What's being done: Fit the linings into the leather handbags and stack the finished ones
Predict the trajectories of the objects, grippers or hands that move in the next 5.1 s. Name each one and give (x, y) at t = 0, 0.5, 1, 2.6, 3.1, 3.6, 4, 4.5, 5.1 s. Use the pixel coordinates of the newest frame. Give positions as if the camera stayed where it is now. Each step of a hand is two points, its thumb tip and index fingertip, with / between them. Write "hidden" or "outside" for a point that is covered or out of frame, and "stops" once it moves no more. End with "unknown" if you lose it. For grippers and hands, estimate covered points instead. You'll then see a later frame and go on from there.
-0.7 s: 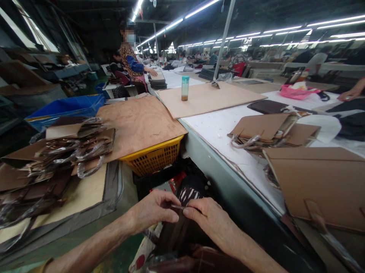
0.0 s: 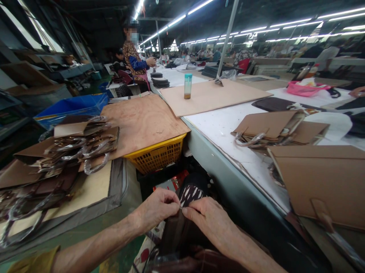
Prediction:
dark brown leather handbag with lining: (182, 247) (204, 244) (196, 249) (185, 220) (190, 215) (198, 199) (209, 208) (202, 216) (216, 227)
left hand: (183, 209)/(180, 215) (191, 211)/(188, 220) (207, 224)/(206, 221) (154, 186)/(162, 188) (157, 185)/(166, 188) (169, 174)/(175, 168) (198, 219)/(204, 216) (175, 210)/(177, 210) (183, 206)/(190, 200)
right hand: (187, 210)/(198, 227) (222, 214)/(235, 230) (214, 240)/(206, 207) unknown

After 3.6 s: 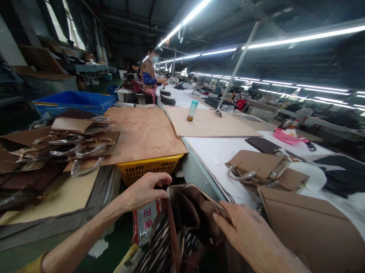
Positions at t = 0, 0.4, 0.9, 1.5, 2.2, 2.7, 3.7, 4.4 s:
dark brown leather handbag with lining: (194, 231) (203, 245) (194, 253) (209, 269) (214, 272) (210, 263) (213, 259) (212, 262)
left hand: (169, 198)/(175, 192) (192, 256)/(197, 253) (165, 240)/(169, 241) (176, 237)/(183, 231) (197, 230)/(207, 227) (197, 220)/(204, 219) (203, 217)/(200, 221) (204, 222)/(199, 224)
right hand: (218, 214)/(217, 222) (224, 220)/(219, 226) (227, 245)/(220, 246) (246, 272)/outside (241, 271)/(238, 271) (237, 270)/outside (247, 259)/(244, 262) (249, 268)/(238, 239)

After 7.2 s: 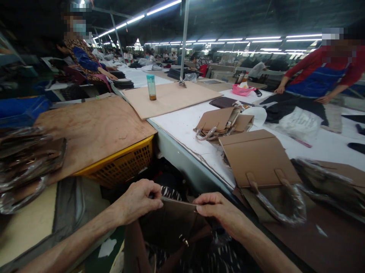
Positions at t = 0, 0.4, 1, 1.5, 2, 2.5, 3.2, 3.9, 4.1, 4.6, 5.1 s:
dark brown leather handbag with lining: (168, 234) (169, 230) (167, 230) (165, 235) (165, 237) (162, 236) (160, 238) (152, 227) (153, 226) (153, 227) (149, 229)
left hand: (160, 203)/(153, 208) (162, 202)/(157, 205) (161, 201)/(157, 206) (160, 201)/(159, 205) (163, 205)/(161, 209) (161, 202)/(160, 204) (160, 202)/(165, 195) (133, 200)/(148, 199) (136, 198)/(150, 199) (139, 196)/(152, 198) (138, 199)/(151, 193)
right hand: (199, 211)/(195, 208) (198, 206)/(195, 207) (194, 204)/(191, 205) (176, 205)/(178, 214) (175, 207)/(184, 215) (174, 205)/(177, 215) (169, 210)/(168, 209) (170, 200)/(166, 205) (171, 200)/(167, 204) (160, 196)/(157, 198) (153, 196)/(151, 197)

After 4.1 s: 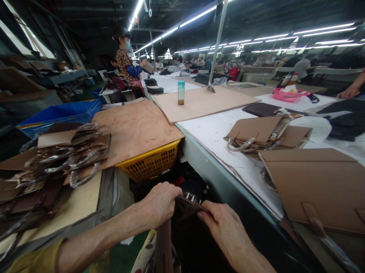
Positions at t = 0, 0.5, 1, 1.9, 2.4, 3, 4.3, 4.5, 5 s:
dark brown leather handbag with lining: (185, 237) (186, 237) (182, 239) (177, 239) (191, 223) (197, 201) (197, 244) (197, 244) (200, 245)
left hand: (170, 201)/(182, 205) (173, 201)/(184, 206) (172, 203)/(184, 200) (173, 205)/(183, 188) unknown
right hand: (203, 213)/(199, 217) (192, 205)/(189, 206) (185, 204)/(183, 204) (185, 204)/(175, 198) (192, 178)/(190, 185) (216, 170)/(219, 175) (212, 227)/(225, 228) stops

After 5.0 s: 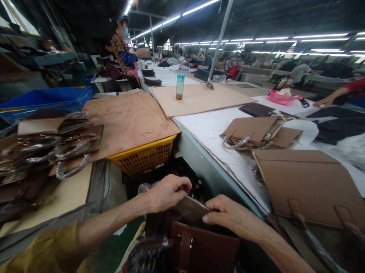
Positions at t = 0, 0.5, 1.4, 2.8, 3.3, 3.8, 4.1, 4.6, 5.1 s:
dark brown leather handbag with lining: (193, 239) (194, 234) (196, 236) (194, 237) (195, 234) (192, 227) (193, 226) (192, 227) (193, 229)
left hand: (182, 194)/(189, 198) (178, 195)/(188, 199) (191, 202)/(194, 205) (191, 198)/(193, 203) (189, 199)/(191, 196) (183, 187)/(181, 196) (182, 189)/(181, 197) (182, 192)/(180, 197) (183, 193)/(177, 199)
right hand: (206, 221)/(217, 225) (206, 216)/(217, 219) (206, 214)/(217, 217) (204, 204)/(216, 213) (201, 203)/(205, 211) (201, 202)/(210, 212) (202, 205)/(212, 213) (202, 205)/(212, 214) (198, 201)/(209, 211)

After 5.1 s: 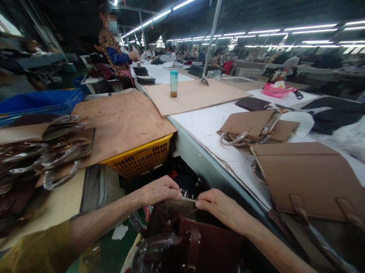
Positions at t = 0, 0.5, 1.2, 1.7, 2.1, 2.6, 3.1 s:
dark brown leather handbag with lining: (193, 237) (190, 238) (184, 240) (183, 242) (182, 242) (182, 249) (190, 254)
left hand: (181, 198)/(175, 203) (179, 200)/(173, 206) (175, 200)/(165, 211) (172, 201)/(161, 213) (170, 200)/(163, 217) (161, 212)/(157, 222) (173, 222)/(173, 229)
right hand: (197, 205)/(210, 215) (190, 204)/(201, 214) (180, 207)/(191, 216) (178, 207)/(186, 217) (172, 211)/(181, 219) (171, 213)/(180, 225) (178, 217)/(186, 227)

